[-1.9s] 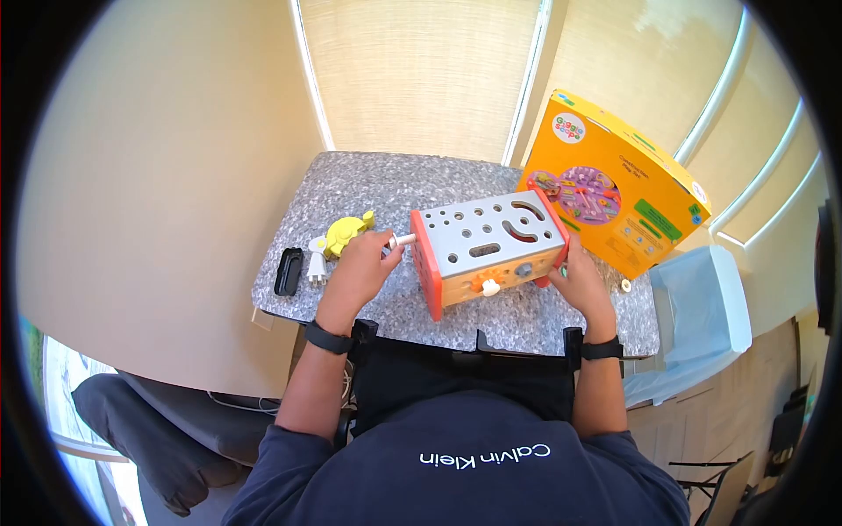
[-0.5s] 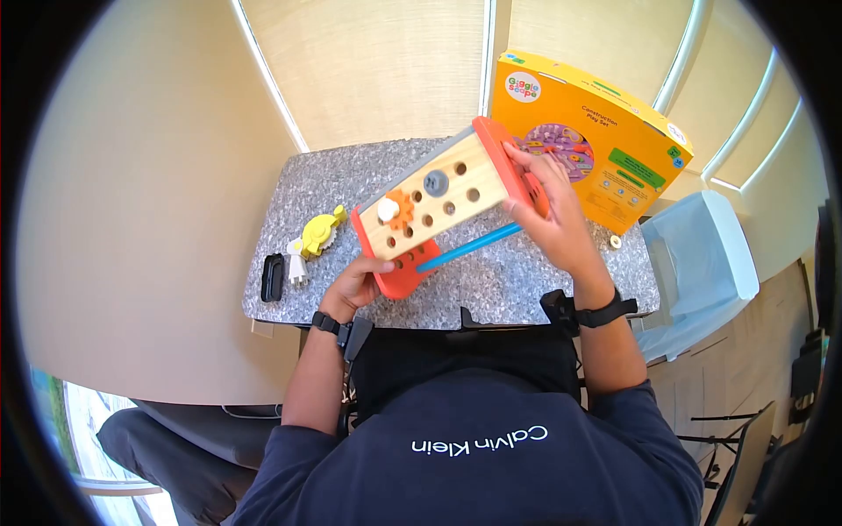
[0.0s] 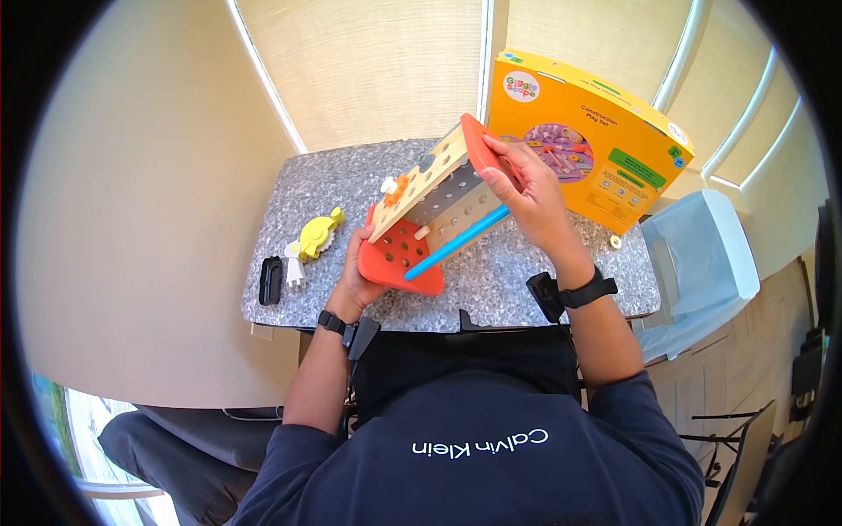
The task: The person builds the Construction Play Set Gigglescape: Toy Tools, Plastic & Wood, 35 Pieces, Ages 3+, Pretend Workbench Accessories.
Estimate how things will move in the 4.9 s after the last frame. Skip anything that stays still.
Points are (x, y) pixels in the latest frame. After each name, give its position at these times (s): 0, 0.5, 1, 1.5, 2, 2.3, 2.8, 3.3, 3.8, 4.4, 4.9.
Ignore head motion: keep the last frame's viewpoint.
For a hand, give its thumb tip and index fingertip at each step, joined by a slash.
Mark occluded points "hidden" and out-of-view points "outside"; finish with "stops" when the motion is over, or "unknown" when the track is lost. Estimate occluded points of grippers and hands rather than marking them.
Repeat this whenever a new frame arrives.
cream toy nut: (616, 242) (608, 239) (601, 237) (482, 283) (458, 264) (441, 262) (428, 247) (415, 233) stops
right hand: (482, 168)/(487, 141) (597, 203)/(608, 199) (596, 237)/(602, 228) (471, 290)/(467, 297) (460, 275)/(450, 252) (451, 259)/(441, 242) (423, 234)/(417, 227) (424, 227)/(422, 227) (420, 227)/(418, 220) (421, 219)/(421, 212) (419, 227)/(419, 222)

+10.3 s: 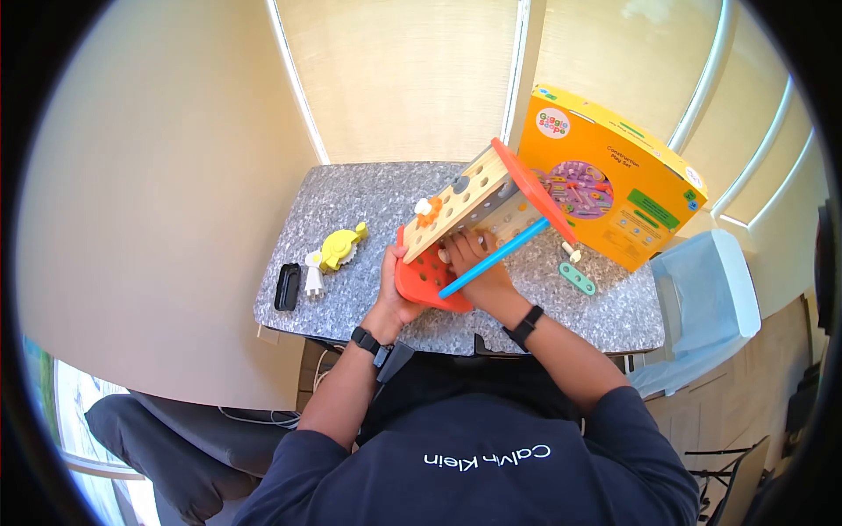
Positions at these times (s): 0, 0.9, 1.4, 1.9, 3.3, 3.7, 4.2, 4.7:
toy workbench with red ends: (479, 222) (463, 214) (465, 228) (472, 251) (475, 257) stops
cream toy bolt: (572, 252) (572, 252) hidden hidden (580, 237) (557, 232) (533, 244) (531, 245)
left hand: (403, 240)/(441, 234) (396, 248)/(419, 230) (395, 263)/(395, 228) (411, 298)/(389, 234) (479, 264)/(458, 212) (478, 282)/(460, 213) stops
right hand: (454, 256)/(448, 238) (529, 163)/(518, 160) (528, 236)/(537, 178) (523, 272)/(542, 193) (579, 247)/(585, 229) (567, 234)/(563, 215) (532, 232)/(532, 224) (515, 227)/(524, 211)

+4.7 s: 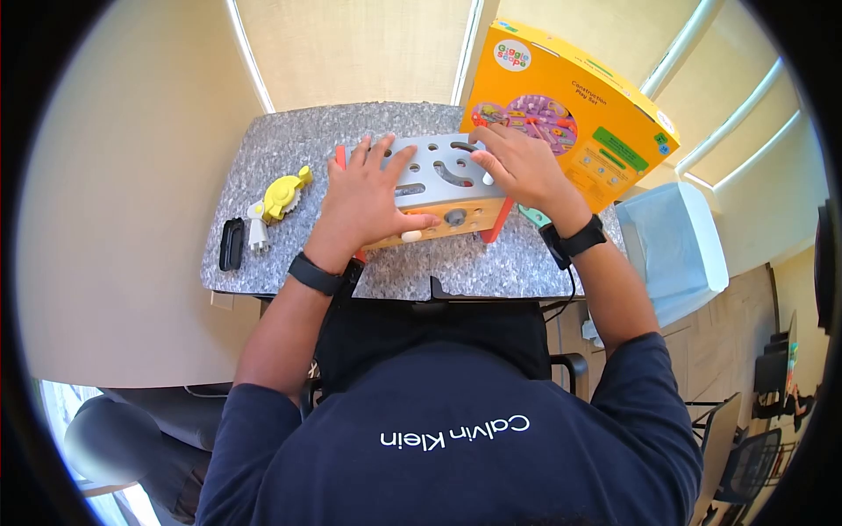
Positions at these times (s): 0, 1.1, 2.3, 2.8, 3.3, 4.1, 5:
left hand: (430, 218)/(408, 143) (432, 220)/(408, 144) (421, 204)/(384, 136) stops
right hand: (469, 156)/(479, 141) (495, 166)/(496, 151) (492, 139)/(508, 137) (490, 156)/(509, 146) (491, 161)/(498, 150) (490, 156)/(508, 149) (502, 150)/(519, 150)

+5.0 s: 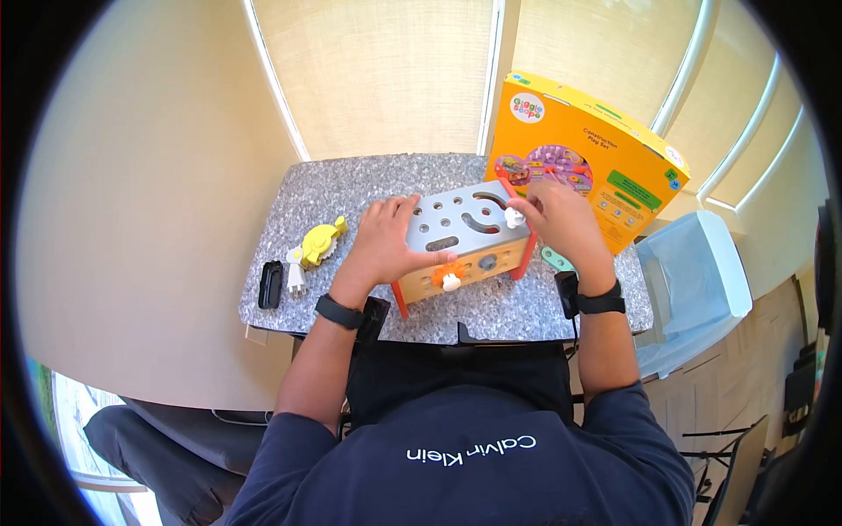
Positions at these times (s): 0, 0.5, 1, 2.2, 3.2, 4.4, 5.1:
teal three-hole strip: (556, 260) (556, 260) hidden (562, 257) (417, 248) stops
yellow toy circular saw with white mount: (316, 245) (316, 245) (316, 245) (316, 245) (318, 243) (387, 191) (397, 206)
left hand: (452, 258)/(411, 194) (450, 257)/(412, 193) (448, 257)/(412, 191) (383, 242)/(380, 188) (314, 266)/(291, 250) (392, 195)/(386, 163) (393, 210)/(398, 168)
right hand: (519, 204)/(535, 203) (514, 215)/(528, 202) (502, 214)/(521, 205) (564, 271)/(572, 256) (453, 223)/(460, 208) (449, 216)/(460, 189) (436, 257)/(402, 225)

